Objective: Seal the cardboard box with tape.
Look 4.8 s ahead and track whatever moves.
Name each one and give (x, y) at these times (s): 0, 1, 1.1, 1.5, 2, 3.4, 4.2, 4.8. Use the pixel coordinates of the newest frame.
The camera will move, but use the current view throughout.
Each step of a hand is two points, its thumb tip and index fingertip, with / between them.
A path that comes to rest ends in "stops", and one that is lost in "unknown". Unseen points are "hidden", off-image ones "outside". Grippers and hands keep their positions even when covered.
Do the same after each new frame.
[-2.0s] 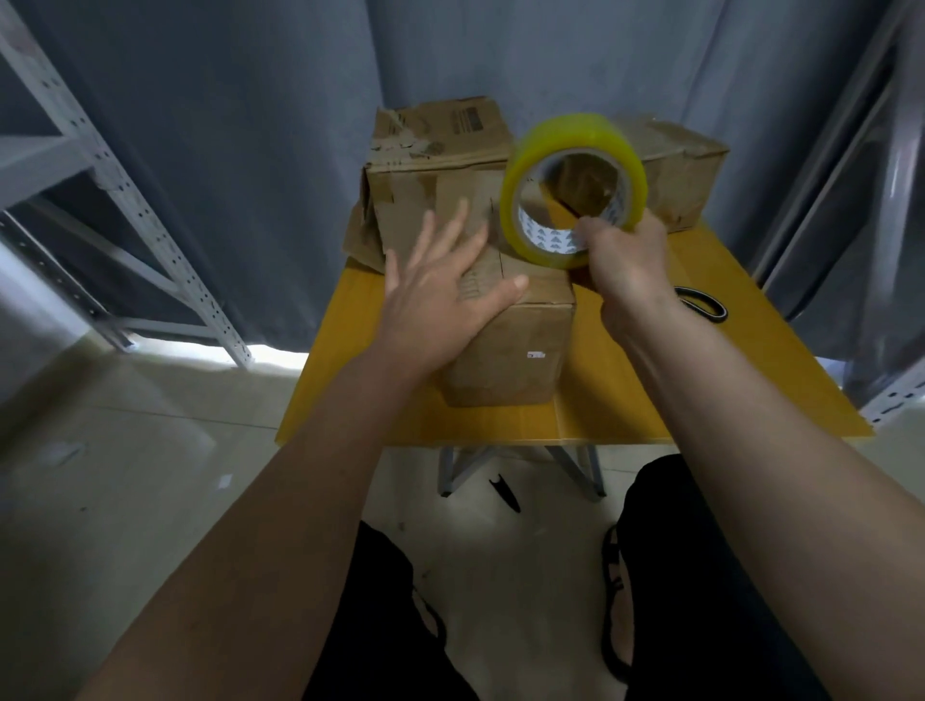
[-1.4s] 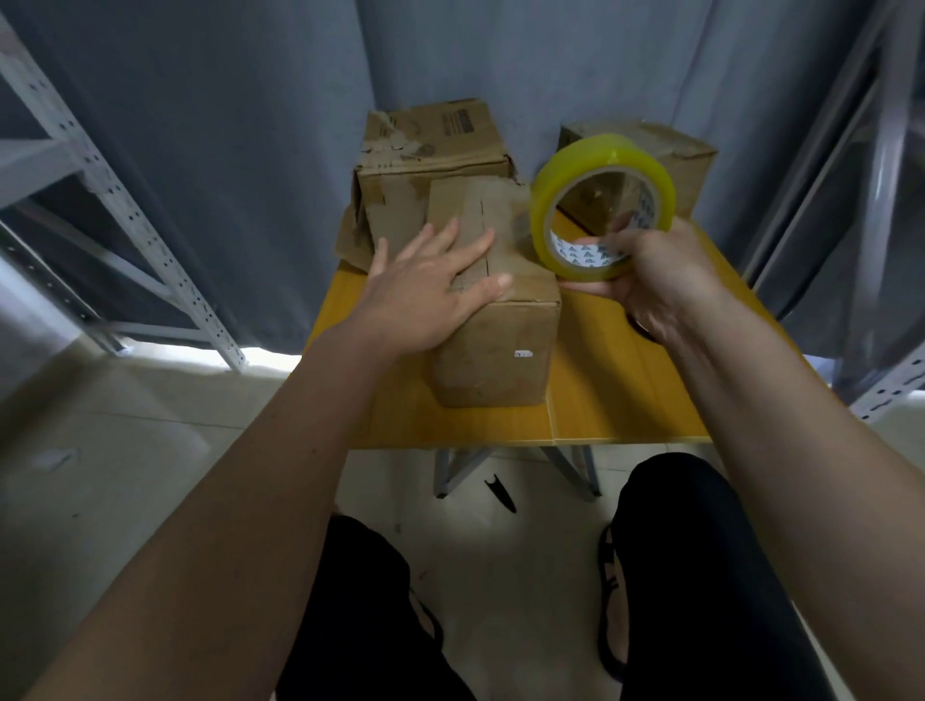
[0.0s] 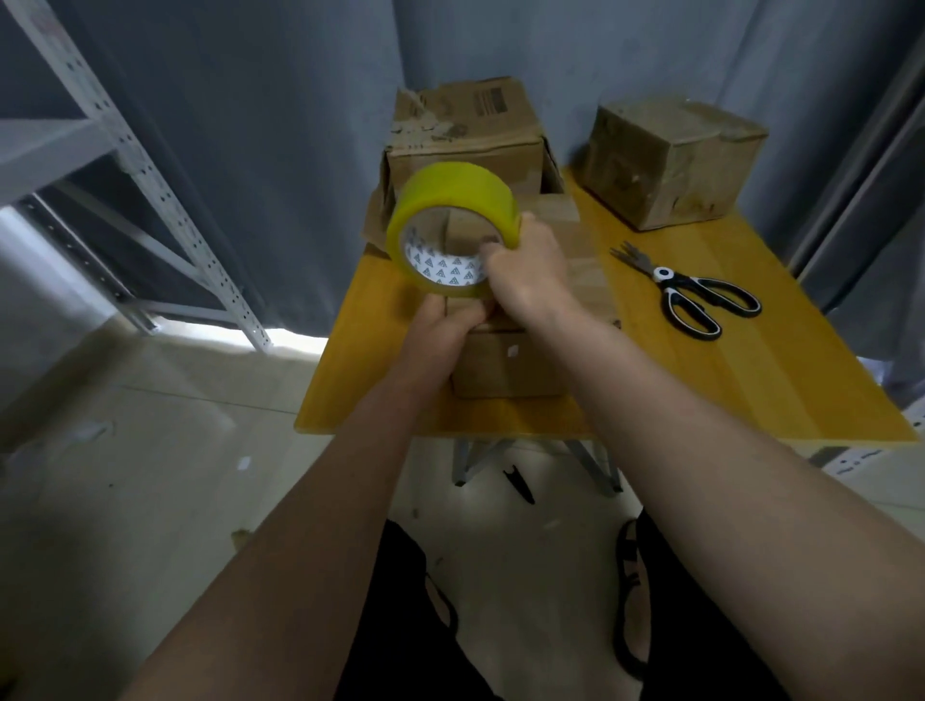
yellow tape roll: (452, 228) (553, 217) (554, 215) (594, 223) (621, 223) (675, 287) (576, 139) (461, 200)
oblong cardboard box with torn white label: (526, 304) (536, 306) (535, 307) (536, 305) (538, 302) (536, 295) (541, 282) (513, 301)
left hand: (497, 303)/(485, 294) (482, 296)/(444, 236) (482, 296)/(447, 237) (478, 288)/(472, 246) (541, 312)/(496, 251) (593, 332)/(503, 245) (483, 276)/(475, 291) (494, 275)/(475, 240)
right hand: (479, 237)/(489, 231) (575, 205)/(572, 200) (580, 202)/(574, 195) (586, 228)/(598, 234) (627, 216)/(623, 224) (642, 302)/(638, 310) (609, 155)/(597, 169) (505, 201)/(534, 196)

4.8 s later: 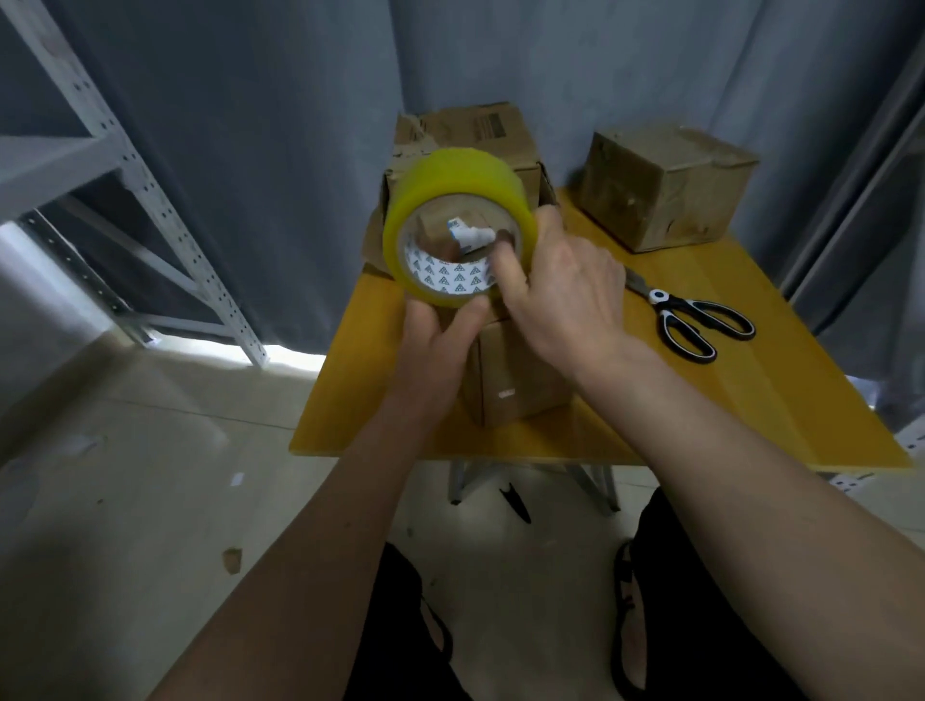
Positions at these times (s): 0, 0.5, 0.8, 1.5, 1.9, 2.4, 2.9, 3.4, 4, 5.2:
yellow tape roll: (458, 227) (497, 214) (556, 201) (599, 201) (654, 228) (623, 278) (578, 264) (570, 256) (572, 237) (561, 251)
oblong cardboard box with torn white label: (509, 325) (514, 318) (512, 307) (520, 303) (518, 303) (507, 313) (470, 335) (455, 339) (425, 311) (487, 319)
left hand: (490, 301)/(472, 265) (514, 295)/(445, 235) (505, 295)/(446, 236) (573, 284)/(524, 228) (569, 282)/(530, 231) (602, 252)/(570, 242) (598, 256)/(529, 288) (594, 251)/(527, 286) (593, 229)/(516, 272) (597, 321)/(545, 255)
right hand: (501, 229)/(531, 223) (534, 193)/(545, 208) (580, 174)/(582, 194) (613, 194)/(598, 213) (673, 220)/(660, 215) (606, 289)/(624, 289) (572, 284)/(583, 285) (588, 324)/(560, 379) (556, 294)/(528, 342) (572, 230)/(572, 229)

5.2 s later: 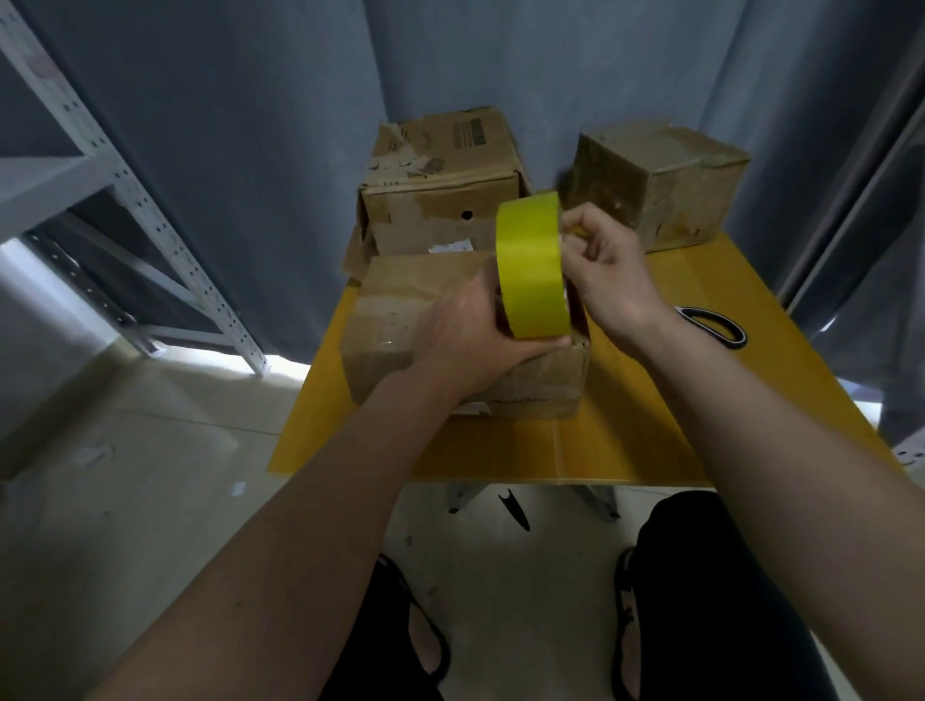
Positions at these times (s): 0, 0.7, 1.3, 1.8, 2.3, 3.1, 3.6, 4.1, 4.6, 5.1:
yellow tape roll: (532, 266) (553, 231) (536, 257) (565, 191) (568, 211) (564, 227) (564, 247) (546, 260) (536, 228) (534, 225)
oblong cardboard box with torn white label: (462, 335) (489, 332) (470, 335) (460, 347) (456, 356) (458, 355) (460, 353) (496, 387) stops
black and white scissors: (705, 324) (705, 324) (705, 324) (705, 324) (705, 324) (705, 324) (705, 324) (705, 324) (705, 324) (666, 308)
left hand: (570, 339)/(518, 269) (575, 270)/(517, 195) (494, 175)/(525, 214) (497, 268)/(510, 264) (485, 269)/(509, 253) (519, 271)/(525, 243) (560, 301)/(545, 228) (595, 279)/(551, 292) (562, 280)/(561, 257) (560, 252)/(553, 229)
right hand: (541, 245)/(543, 243) (541, 218)/(544, 183) (521, 244)/(515, 252) (566, 168)/(562, 181) (553, 189)/(541, 189) (551, 203)/(546, 200) (551, 235)/(551, 235) (552, 261)/(556, 262) (537, 272)/(560, 275) (661, 330)/(679, 316)

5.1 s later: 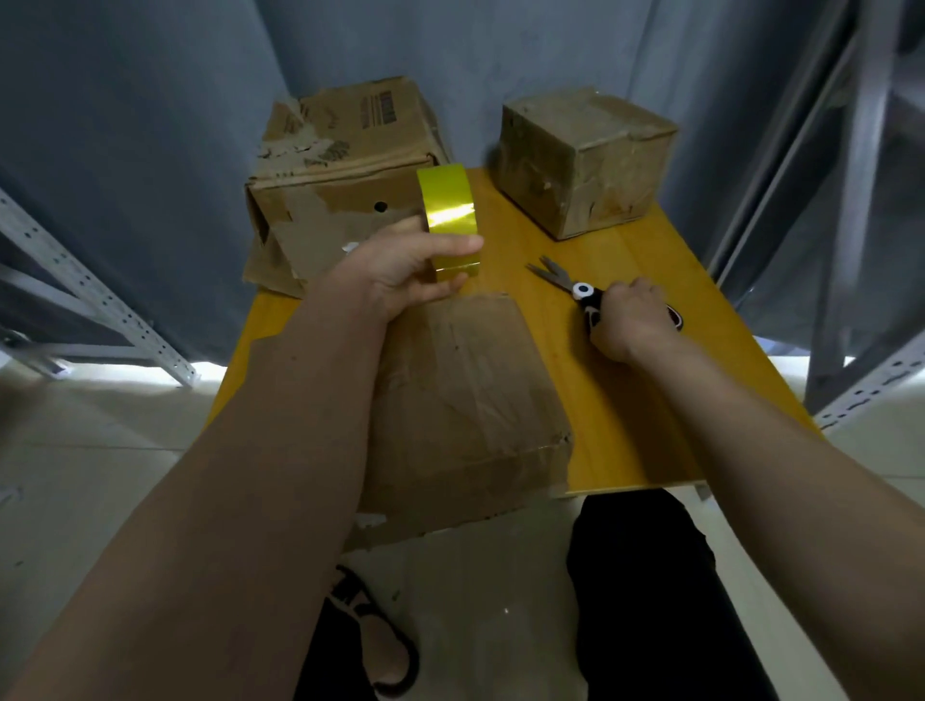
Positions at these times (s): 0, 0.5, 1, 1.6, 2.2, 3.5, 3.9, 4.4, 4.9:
yellow tape roll: (449, 218) (441, 207) (443, 202) (448, 203) (442, 200) (406, 174) (410, 167) (190, 226) (105, 375)
oblong cardboard box with torn white label: (419, 412) (419, 412) (419, 412) (419, 412) (419, 412) (419, 412) (419, 412) (409, 420) (396, 409)
black and white scissors: (600, 299) (575, 325) (605, 297) (551, 273) (552, 278) (571, 285) (562, 327) stops
left hand: (480, 247)/(472, 221) (475, 224)/(463, 205) (476, 226)/(461, 198) (474, 227)/(449, 191) (477, 235)/(434, 192) (456, 210)/(412, 177) (459, 198)/(410, 163) (257, 249)/(214, 227) (215, 383)/(172, 355)
right hand: (598, 319)/(616, 302) (583, 334)/(570, 305) (620, 336)/(579, 323) (561, 304)/(533, 300) (564, 312)/(537, 301) (570, 323)/(552, 307) (537, 255)/(539, 251) (396, 306)/(454, 322) (548, 294)/(557, 273)

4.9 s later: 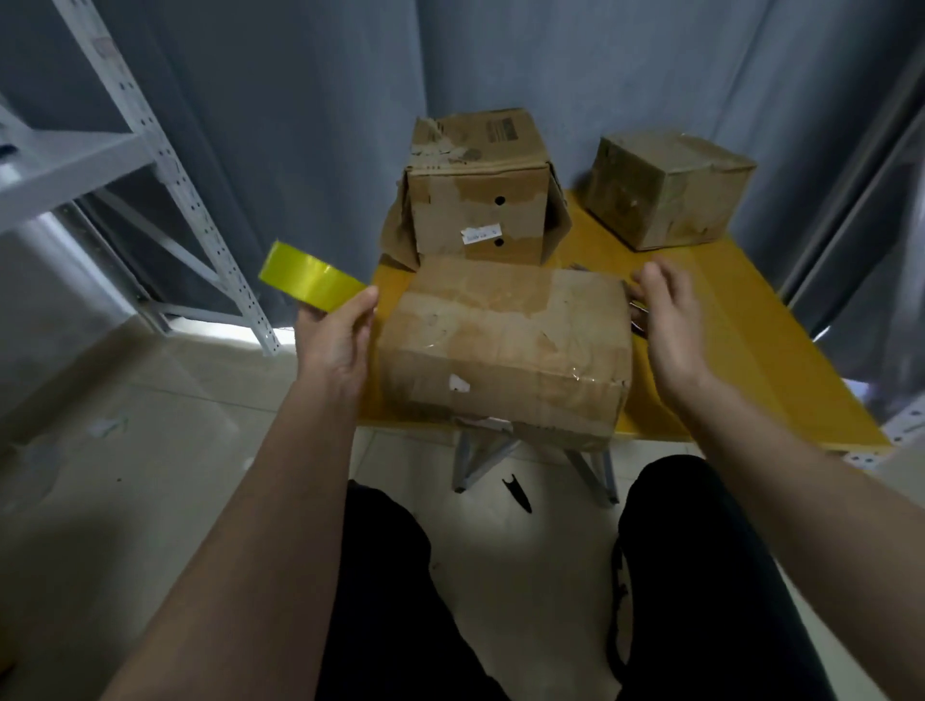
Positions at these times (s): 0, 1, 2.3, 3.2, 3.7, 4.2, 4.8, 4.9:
yellow tape roll: (314, 282) (316, 190) (501, 133) (498, 198) stops
oblong cardboard box with torn white label: (506, 347) (526, 304) stops
left hand: (383, 301)/(352, 279) (396, 199)/(367, 197) (435, 213)/(439, 209) (390, 252)/(383, 274) (407, 272)/(400, 294) (407, 268)/(413, 298) (452, 262)/(407, 231) (446, 270)/(409, 242)
right hand: (645, 264)/(648, 258) (587, 225)/(589, 211) (547, 134)/(532, 100) (526, 199)/(521, 177) (522, 198)/(516, 172) (518, 197)/(514, 168) (512, 191)/(515, 174) (508, 189)/(513, 176)

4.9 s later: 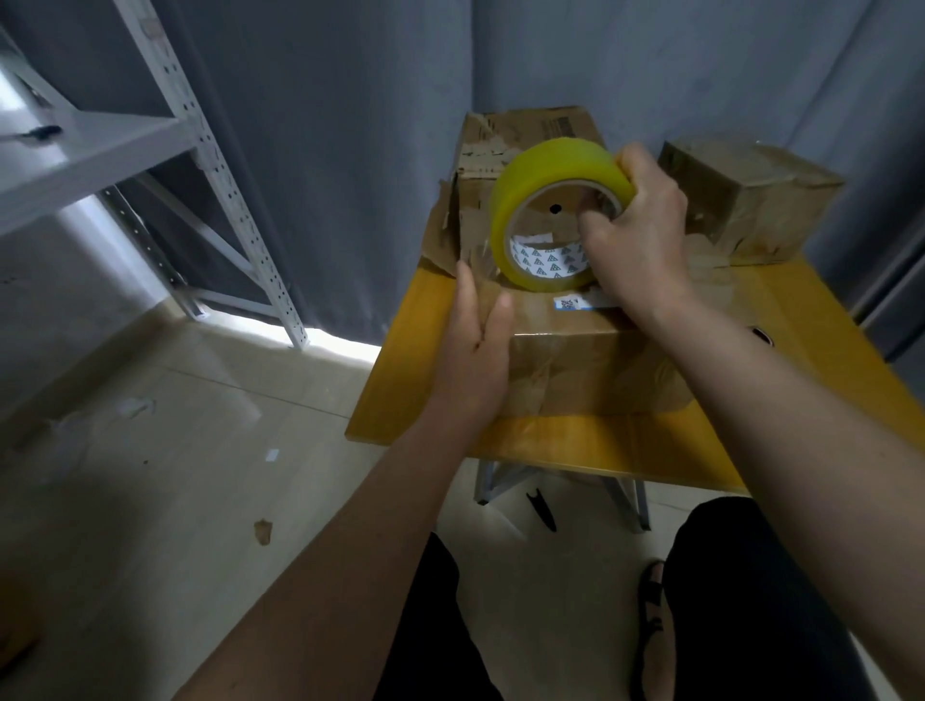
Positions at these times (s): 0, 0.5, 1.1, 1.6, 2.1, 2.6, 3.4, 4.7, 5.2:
yellow tape roll: (562, 215) (552, 213) (605, 208) (647, 204) (679, 201) (657, 205) (708, 204) (757, 205) (783, 265)
left hand: (505, 290)/(463, 254) (572, 303)/(517, 220) (571, 298)/(484, 204) (573, 294)/(495, 205) (579, 291)/(505, 204) (667, 338)/(569, 260) (664, 332)/(598, 230) (729, 353)/(671, 233) (722, 354)/(692, 226)
right hand: (582, 203)/(589, 189) (561, 218)/(563, 192) (630, 194)/(631, 182) (649, 213)/(659, 200) (715, 184)/(711, 172) (678, 205)/(687, 187) (739, 187)/(728, 187) (733, 229)/(739, 238) (746, 285)/(730, 287)

